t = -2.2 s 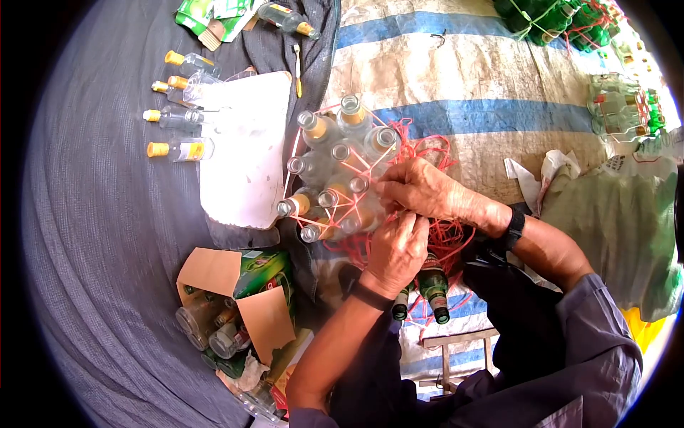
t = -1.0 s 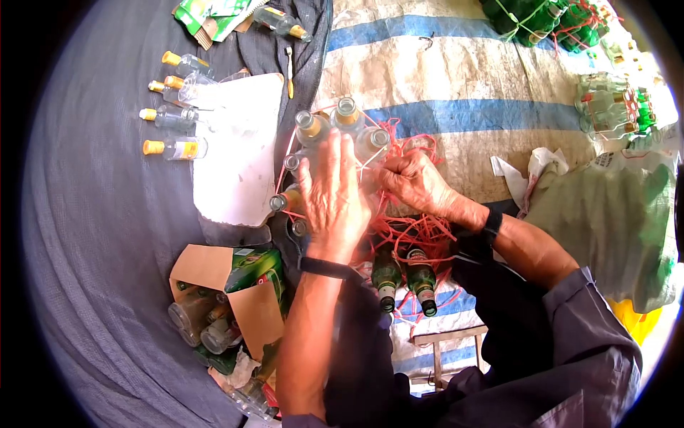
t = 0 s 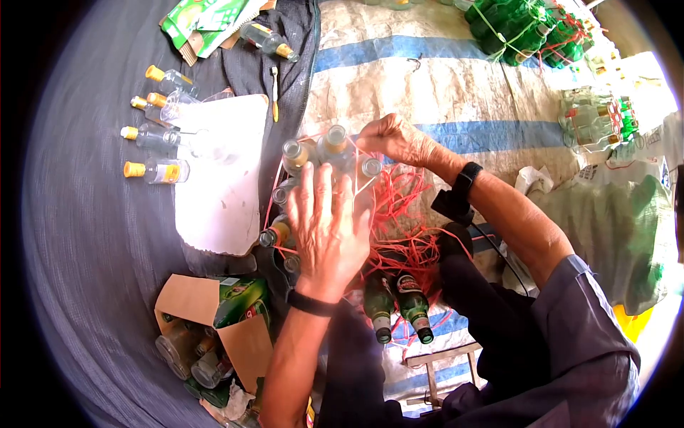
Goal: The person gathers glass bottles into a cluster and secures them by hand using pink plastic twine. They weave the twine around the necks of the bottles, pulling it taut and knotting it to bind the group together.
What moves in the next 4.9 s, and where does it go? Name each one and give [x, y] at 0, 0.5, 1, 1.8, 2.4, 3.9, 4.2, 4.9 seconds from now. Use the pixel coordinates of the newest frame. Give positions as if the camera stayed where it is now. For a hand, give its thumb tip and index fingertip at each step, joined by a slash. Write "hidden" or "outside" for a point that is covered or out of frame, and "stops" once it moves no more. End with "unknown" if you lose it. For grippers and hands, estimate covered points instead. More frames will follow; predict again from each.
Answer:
left hand: [356, 209]/[340, 167] [357, 179]/[357, 153] [354, 175]/[349, 165] [306, 189]/[303, 172] [356, 204]/[312, 164] [355, 203]/[320, 162] [356, 203]/[319, 162] [357, 168]/[332, 160]
right hand: [360, 144]/[360, 147] [353, 157]/[375, 154] [357, 152]/[365, 160] [377, 151]/[390, 159] [381, 129]/[407, 140] [310, 129]/[321, 125] [322, 130]/[328, 121] [317, 136]/[330, 129]

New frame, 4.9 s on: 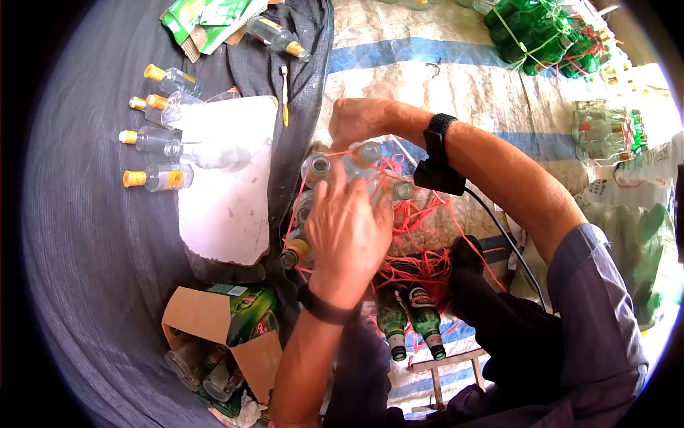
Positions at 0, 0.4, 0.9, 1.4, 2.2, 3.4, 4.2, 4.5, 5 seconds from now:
pink plastic twine: [411, 216] [416, 217] [419, 218] [417, 219] [414, 222] [414, 220] [404, 217] [406, 221] [402, 238]
left hand: [384, 195]/[357, 184] [378, 184]/[366, 173] [357, 187]/[358, 180] [355, 215]/[353, 213] [358, 216]/[349, 219] [368, 202]/[354, 195] [365, 201]/[358, 193] [369, 202]/[356, 196] [370, 204]/[354, 200]
right hand: [337, 152]/[350, 143] [341, 154]/[348, 141] [337, 149]/[358, 144] [339, 148]/[356, 144] [342, 145]/[356, 145] [372, 103]/[379, 121] [305, 111]/[319, 117] [283, 96]/[309, 111] [289, 171]/[289, 156]

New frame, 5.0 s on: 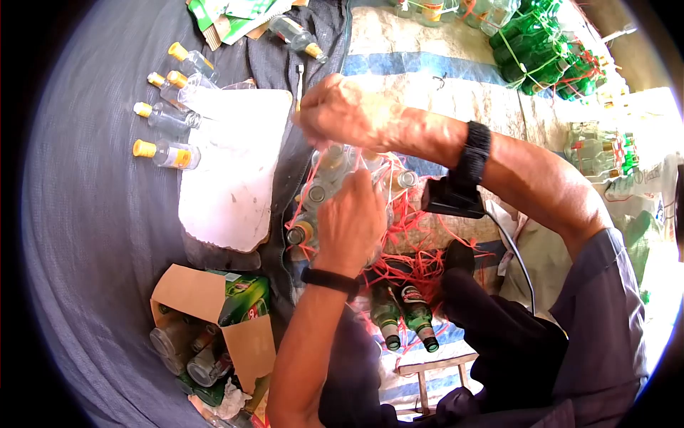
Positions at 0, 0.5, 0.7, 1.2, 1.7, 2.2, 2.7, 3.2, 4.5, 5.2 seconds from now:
bundle of clear glass bottles: [348, 200] [348, 200] [348, 200] [348, 200] [348, 200] [348, 200] [349, 202] [343, 211] [349, 207] [453, 191]
pink plastic twine: [406, 219] [400, 274] [392, 266] [422, 208] [409, 228] [412, 217] [392, 257] [383, 242] [365, 257] [481, 288]
left hand: [378, 188]/[365, 182] [378, 193]/[366, 174] [375, 189]/[364, 176] [362, 197]/[355, 185] [342, 200]/[344, 199] [346, 225]/[353, 222] [373, 260]/[379, 256] [335, 270]/[302, 254] [345, 255]/[327, 247] [405, 207]/[399, 190]
right hand: [310, 148]/[312, 135] [359, 207]/[353, 192] [389, 228]/[387, 215] [383, 268]/[379, 251] [415, 212]/[416, 203] [397, 236]/[393, 223] [391, 249]/[369, 230] [375, 211]/[401, 234] [342, 201]/[349, 230] [639, 177]/[616, 218]

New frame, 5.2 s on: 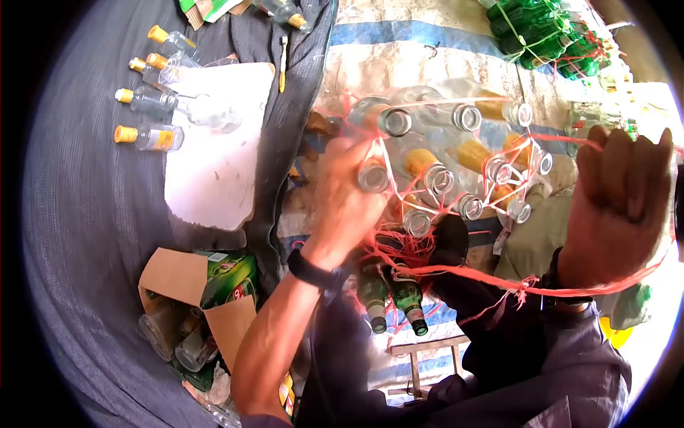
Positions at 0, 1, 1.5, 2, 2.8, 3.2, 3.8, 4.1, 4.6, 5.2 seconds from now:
pink plastic twine: [470, 273] [534, 211] [551, 220] [534, 292] [546, 238] [500, 219] [508, 225] [505, 229] [506, 223] [501, 190]
left hand: [387, 178]/[379, 158] [406, 127]/[416, 100] [499, 223]/[473, 178] [492, 205]/[486, 199] [493, 208]/[487, 203] [495, 208]/[488, 207] [502, 219]/[480, 177] [502, 213]/[470, 167] [495, 207]/[476, 166] [485, 207]/[474, 168]
right hand: [657, 156]/[632, 202] [568, 202]/[572, 244] [585, 198]/[579, 241] [564, 231]/[549, 255] [561, 260]/[568, 236] [501, 219]/[505, 222] [514, 227]/[516, 236] [512, 237]/[515, 246] [513, 234]/[515, 237] [509, 169]/[521, 170]

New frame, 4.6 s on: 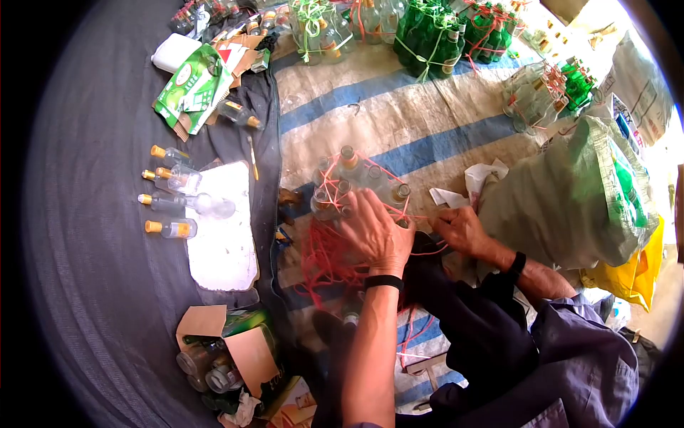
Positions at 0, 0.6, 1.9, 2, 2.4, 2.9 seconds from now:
pink plastic twine: [423, 218] [400, 195] [393, 182] [393, 183] [386, 189] [382, 199]
left hand: [409, 210]/[365, 187] [397, 213]/[368, 189] [398, 201]/[395, 197] [397, 201]/[396, 194] [378, 202]/[380, 193] [370, 211]/[365, 212]
right hand: [432, 225]/[439, 226] [399, 176]/[410, 172] [387, 183]/[394, 185] [388, 183]/[394, 185] [392, 177]/[391, 181] [392, 179]/[392, 185]

